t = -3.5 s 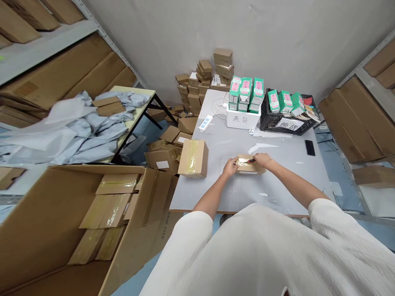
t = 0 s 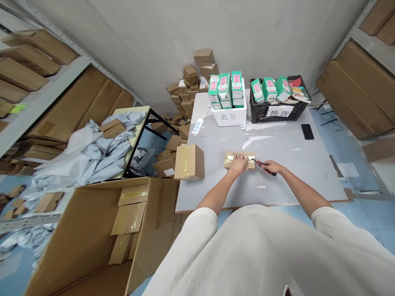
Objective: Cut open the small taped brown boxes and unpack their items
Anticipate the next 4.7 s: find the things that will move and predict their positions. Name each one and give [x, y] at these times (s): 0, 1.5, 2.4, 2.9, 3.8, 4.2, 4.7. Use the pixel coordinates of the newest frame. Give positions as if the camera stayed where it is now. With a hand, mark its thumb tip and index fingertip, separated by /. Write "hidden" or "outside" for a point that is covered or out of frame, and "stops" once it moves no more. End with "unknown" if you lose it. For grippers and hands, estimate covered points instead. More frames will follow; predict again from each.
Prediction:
red and black utility knife: [265, 167] [264, 163] [263, 163] [263, 162] [245, 154] [249, 157] [251, 155]
left hand: [246, 169]/[248, 161] [245, 159]/[246, 152] [244, 160]/[246, 152] [244, 161]/[246, 153] [239, 169]/[239, 162] [233, 165]/[236, 163] [251, 170]/[241, 156]
right hand: [260, 167]/[264, 169] [264, 166]/[262, 160] [264, 165]/[261, 160] [264, 165]/[261, 160] [246, 157]/[244, 155] [249, 159]/[248, 157] [250, 158]/[250, 157]

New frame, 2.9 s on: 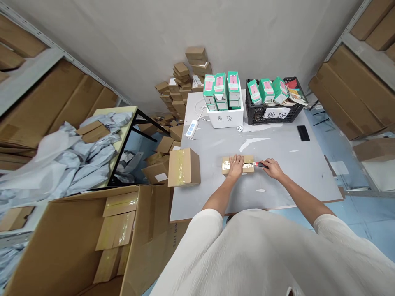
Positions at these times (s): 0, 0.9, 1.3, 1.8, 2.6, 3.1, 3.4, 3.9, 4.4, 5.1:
red and black utility knife: [262, 165] [243, 159] [247, 161] [249, 160] [253, 163] [261, 162] [260, 162] [256, 162] [261, 168] [264, 168]
left hand: [242, 164]/[244, 156] [238, 173]/[237, 166] [230, 170]/[234, 167] [249, 174]/[238, 160] [241, 174]/[243, 166] [240, 174]/[243, 166] [240, 175]/[244, 166] [240, 174]/[243, 167] [240, 174]/[244, 167] [241, 168]/[242, 157]
right hand: [263, 168]/[259, 163] [244, 161]/[242, 159] [247, 163]/[246, 161] [248, 162]/[248, 160] [250, 165]/[251, 164] [259, 164]/[260, 164] [261, 163]/[258, 162] [257, 164]/[255, 164] [257, 169]/[258, 169] [259, 167]/[261, 168]

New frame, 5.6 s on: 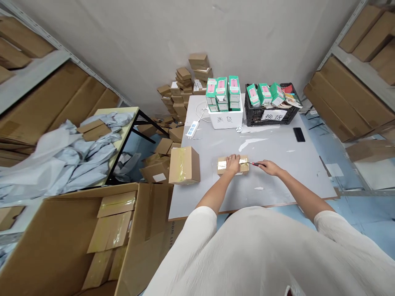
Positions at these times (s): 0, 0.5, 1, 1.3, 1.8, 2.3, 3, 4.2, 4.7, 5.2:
red and black utility knife: [259, 164] [256, 165] [257, 165] [264, 158] [270, 161] [272, 162] stops
left hand: [238, 164]/[240, 158] [238, 163]/[241, 156] [237, 164]/[240, 157] [238, 164]/[240, 157] [239, 168]/[240, 161] [237, 174]/[236, 165] [225, 170]/[227, 163] [226, 172]/[227, 159] [228, 178]/[227, 166] [227, 164]/[228, 163]
right hand: [259, 165]/[255, 165] [258, 167]/[254, 163] [258, 167]/[254, 163] [265, 162]/[263, 157] [269, 165]/[271, 164] [270, 167]/[273, 165] [247, 163]/[244, 157] [244, 160]/[242, 158] [244, 161]/[242, 157] [246, 163]/[243, 153]

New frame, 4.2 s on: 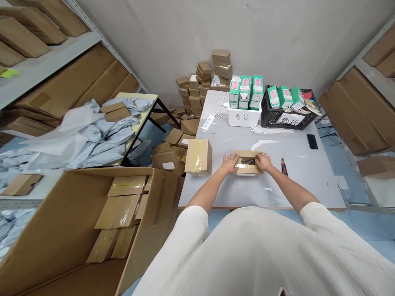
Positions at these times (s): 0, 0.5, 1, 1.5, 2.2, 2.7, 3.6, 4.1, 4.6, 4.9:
left hand: [238, 168]/[240, 156] [239, 174]/[239, 163] [241, 161]/[241, 160] [238, 173]/[244, 164] [235, 169]/[238, 156] [236, 170]/[241, 152] stops
right hand: [257, 159]/[255, 157] [257, 160]/[255, 156] [258, 162]/[256, 152] [258, 173]/[255, 154] [258, 172]/[255, 154] [259, 172]/[254, 159] [267, 163]/[263, 157] [251, 163]/[246, 161] [242, 165]/[238, 163] [243, 164]/[243, 162]

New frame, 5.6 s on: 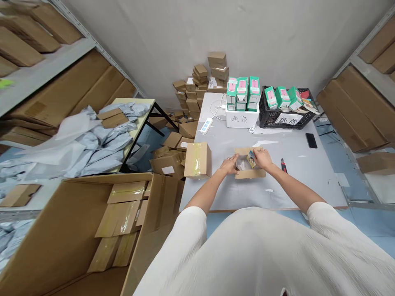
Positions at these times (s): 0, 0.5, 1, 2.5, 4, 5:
colorful cartoon card packet: [251, 159] [254, 153] [249, 157] [249, 150] [267, 143] [309, 110]
left hand: [238, 174]/[239, 154] [239, 155]/[239, 148] [245, 154]/[245, 155] [243, 153]/[241, 151] [265, 153]/[263, 150] [303, 119]/[301, 116]
right hand: [255, 156]/[254, 154] [262, 147]/[257, 145] [256, 149]/[257, 151] [251, 153]/[255, 151] [273, 148]/[271, 150] [312, 119]/[309, 118]

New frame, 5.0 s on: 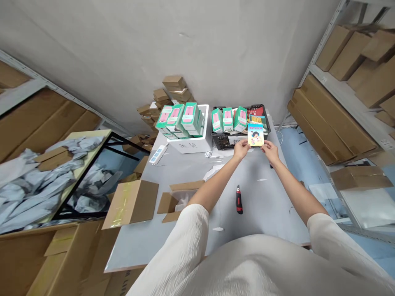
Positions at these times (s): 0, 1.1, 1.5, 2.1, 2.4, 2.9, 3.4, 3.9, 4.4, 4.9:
small taped brown cardboard box: [182, 201] [182, 201] [182, 201] [182, 201] [182, 201] [189, 204] [188, 204] [186, 197] [143, 182] [70, 183]
colorful cartoon card packet: [256, 135] [266, 126] stops
left hand: [252, 145]/[251, 141] [253, 138]/[250, 137] [242, 148]/[242, 146] [192, 179]/[192, 176] [170, 193]/[173, 187] [174, 203]/[175, 196] [169, 217]/[178, 203] [172, 200]/[172, 196] [130, 191]/[131, 181] [53, 191]/[58, 185]
right hand: [261, 144]/[262, 142] [269, 135]/[267, 133] [255, 147]/[253, 146] [215, 177]/[216, 175] [210, 190]/[211, 186] [211, 197]/[215, 190] [209, 200]/[212, 187] [206, 193]/[209, 179] [171, 177]/[178, 167] [109, 172]/[127, 161]

